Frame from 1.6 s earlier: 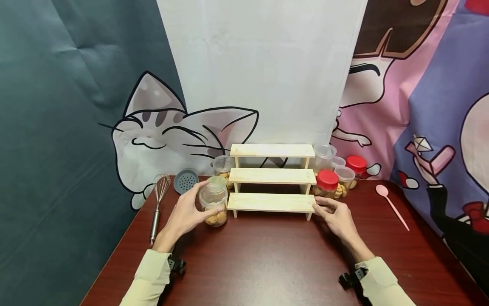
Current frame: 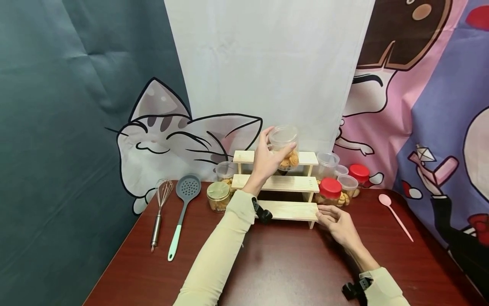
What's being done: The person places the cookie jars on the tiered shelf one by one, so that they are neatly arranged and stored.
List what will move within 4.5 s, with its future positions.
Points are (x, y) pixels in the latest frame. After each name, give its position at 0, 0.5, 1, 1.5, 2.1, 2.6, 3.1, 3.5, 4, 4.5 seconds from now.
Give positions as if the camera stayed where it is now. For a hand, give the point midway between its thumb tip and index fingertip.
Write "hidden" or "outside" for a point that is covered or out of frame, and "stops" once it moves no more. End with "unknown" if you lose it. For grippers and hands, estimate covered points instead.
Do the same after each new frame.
large clear cookie jar: (285, 148) (291, 146) (294, 145) (306, 143) stops
gold-lidded glass cookie jar: (219, 196) (219, 196) (219, 196) (219, 196) (219, 196) (219, 196) (219, 196) (219, 193) (217, 194) (215, 186)
left hand: (284, 135) (291, 134) (293, 152) (302, 149) (289, 153) (233, 169) (224, 185) (219, 191) (216, 194) (215, 185)

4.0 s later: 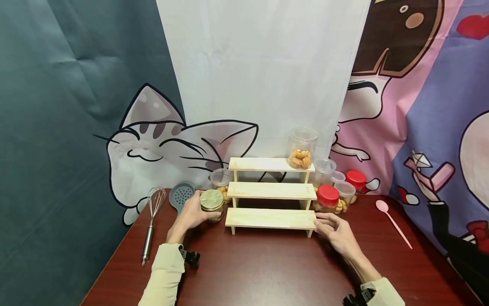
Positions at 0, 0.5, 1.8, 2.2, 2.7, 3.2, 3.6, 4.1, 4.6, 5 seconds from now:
gold-lidded glass cookie jar: (212, 205) (211, 196) (251, 155) (270, 151) stops
left hand: (211, 203) (210, 193) (250, 152) (270, 147) (273, 148) (272, 155) (270, 154) (229, 162) (217, 181) (218, 184)

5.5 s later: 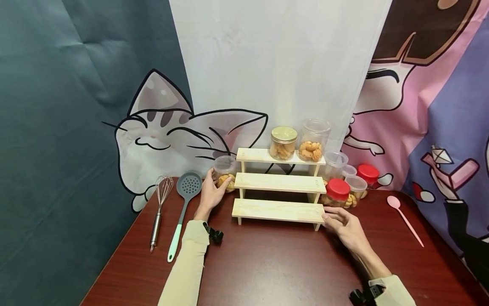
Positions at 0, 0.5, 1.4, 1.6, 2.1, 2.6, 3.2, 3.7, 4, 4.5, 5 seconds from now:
clear plastic cookie jar: (225, 173) (219, 164) (226, 144) (236, 140) (255, 139) stops
left hand: (222, 172) (216, 163) (221, 143) (230, 140) (249, 136) (250, 148) (243, 158) (232, 196) (237, 202) stops
right hand: (324, 214) (324, 214) (324, 213) (324, 213) (324, 213) (324, 213) (324, 213) (331, 211) (347, 192) (336, 187) (343, 181)

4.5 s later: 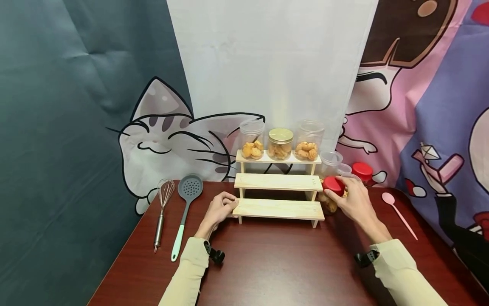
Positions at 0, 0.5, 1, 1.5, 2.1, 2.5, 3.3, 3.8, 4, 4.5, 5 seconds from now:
tall red-lidded cookie jar: (331, 195) (335, 191) (334, 173) (299, 172) (267, 168) (260, 168) stops
right hand: (332, 185) (338, 178) (339, 162) (303, 159) (269, 156) (260, 155) (264, 153) (313, 170) (334, 174) (357, 185) (354, 185)

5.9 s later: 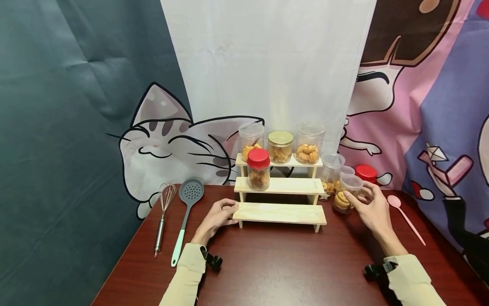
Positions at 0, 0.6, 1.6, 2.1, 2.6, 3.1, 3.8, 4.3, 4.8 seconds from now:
slim clear jar of smiley cookies: (347, 194) (346, 177) (285, 173) stops
right hand: (354, 189) (355, 173) (292, 164) (288, 163) (288, 165) (299, 169) (340, 159) (336, 161) (337, 163)

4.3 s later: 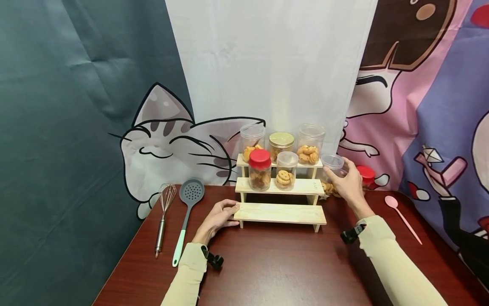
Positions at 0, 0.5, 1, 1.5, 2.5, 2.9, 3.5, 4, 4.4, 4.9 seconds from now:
tall clear jar of star and smiley cookies: (330, 176) (331, 177) (340, 175) (341, 164) (306, 165) stops
short red-lidded cookie jar: (367, 176) (367, 176) (367, 176) (367, 176) (367, 176) (367, 176) (367, 176) (359, 183) stops
right hand: (335, 162) (337, 164) (349, 158) (351, 143) (314, 145) (314, 160) (347, 173) (368, 170) (369, 172) (369, 174)

